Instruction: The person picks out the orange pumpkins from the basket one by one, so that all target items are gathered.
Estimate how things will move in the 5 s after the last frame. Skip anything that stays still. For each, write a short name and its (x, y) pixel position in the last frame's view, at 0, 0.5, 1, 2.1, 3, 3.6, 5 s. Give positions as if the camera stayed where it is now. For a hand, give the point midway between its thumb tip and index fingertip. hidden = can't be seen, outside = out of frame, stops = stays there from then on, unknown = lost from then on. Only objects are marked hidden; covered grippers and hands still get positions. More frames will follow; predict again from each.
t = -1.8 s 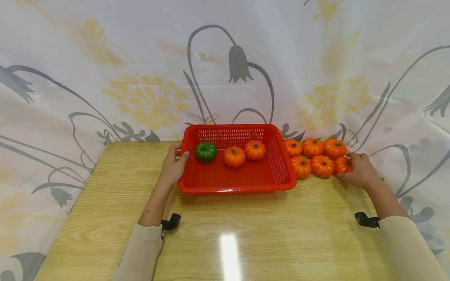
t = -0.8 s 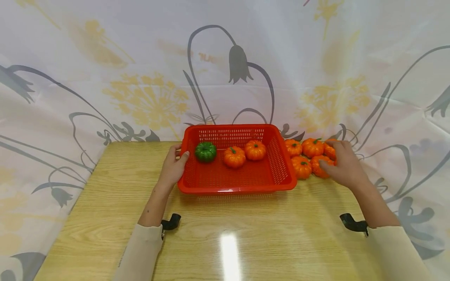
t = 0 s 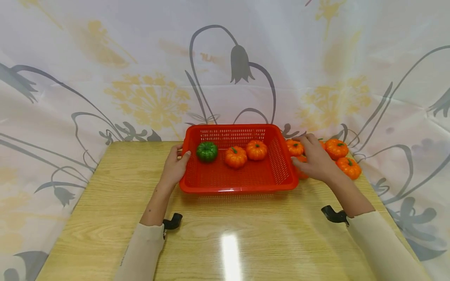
small orange pumpkin: (257, 150) (257, 150) (257, 150) (256, 151) (258, 152) (263, 152) (286, 162)
right hand: (294, 149) (277, 150) (268, 148) (257, 150) (257, 152) (262, 153) (284, 163)

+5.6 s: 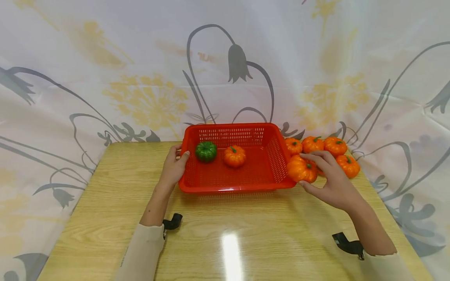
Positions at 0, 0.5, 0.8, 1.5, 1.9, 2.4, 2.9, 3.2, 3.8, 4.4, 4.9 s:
small orange pumpkin: (302, 169) (312, 178) (307, 186) (306, 187) stops
right hand: (300, 170) (311, 177) (308, 185) (305, 189) (306, 186) (298, 173) (270, 160) (257, 152) (239, 149) (235, 152) (234, 154)

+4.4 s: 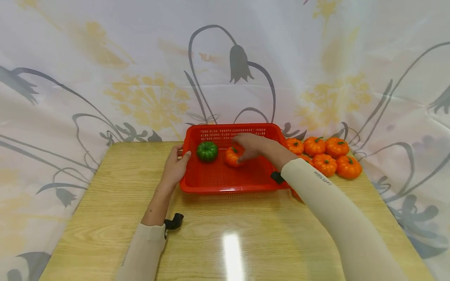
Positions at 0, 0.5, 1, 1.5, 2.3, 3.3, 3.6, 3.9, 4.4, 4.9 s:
small orange pumpkin: (236, 157) (235, 157) (238, 154) (243, 151) (273, 155) (312, 175) (321, 176) (328, 178) (334, 181) (333, 185)
right hand: (236, 153) (235, 154) (238, 153) (244, 150) (274, 154) (313, 173) (321, 175) (328, 175) (333, 180) (333, 185)

